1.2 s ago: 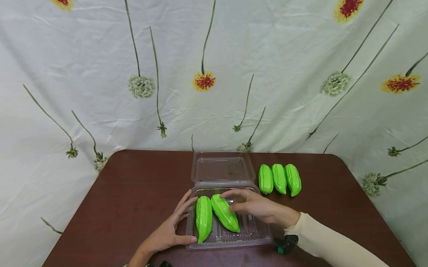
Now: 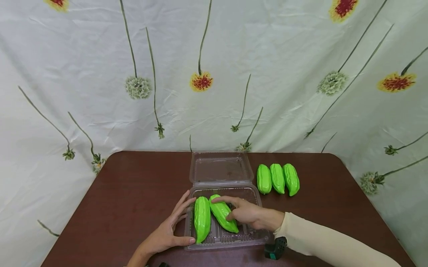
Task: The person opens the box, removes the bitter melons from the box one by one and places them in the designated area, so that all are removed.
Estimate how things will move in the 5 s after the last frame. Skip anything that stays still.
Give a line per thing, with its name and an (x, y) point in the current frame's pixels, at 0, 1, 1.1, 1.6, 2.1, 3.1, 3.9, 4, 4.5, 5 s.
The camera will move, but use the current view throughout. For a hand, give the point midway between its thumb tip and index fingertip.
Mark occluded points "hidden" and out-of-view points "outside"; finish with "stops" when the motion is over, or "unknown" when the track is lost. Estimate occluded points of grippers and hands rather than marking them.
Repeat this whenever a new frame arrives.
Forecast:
green bitter melon: (223, 214) (224, 210) (225, 208) (231, 198) (242, 187) (273, 174) (298, 171) (300, 171) (305, 175) (305, 178)
right hand: (211, 210) (211, 206) (212, 203) (220, 191) (231, 181) (263, 167) (288, 163) (290, 163) (295, 167) (295, 171)

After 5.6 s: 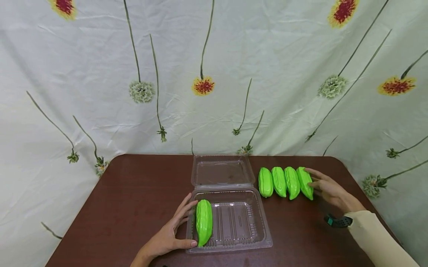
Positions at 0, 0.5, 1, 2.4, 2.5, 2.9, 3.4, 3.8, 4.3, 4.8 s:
green bitter melon: (204, 222) (204, 222) (204, 222) (204, 222) (204, 222) (204, 222) (204, 222) (204, 222) (210, 220) (235, 202)
right hand: (296, 176) (298, 175) (306, 165) (229, 189) (223, 195) (205, 209) (196, 214) (192, 216) (198, 212) (223, 194)

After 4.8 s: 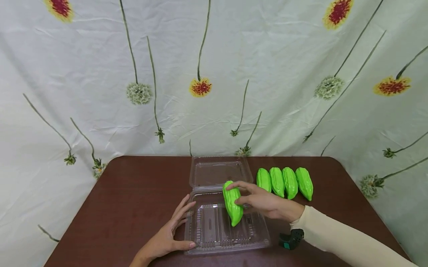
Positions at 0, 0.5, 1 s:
green bitter melon: (233, 202) (274, 176) (298, 171)
right hand: (221, 195) (264, 167) (289, 161)

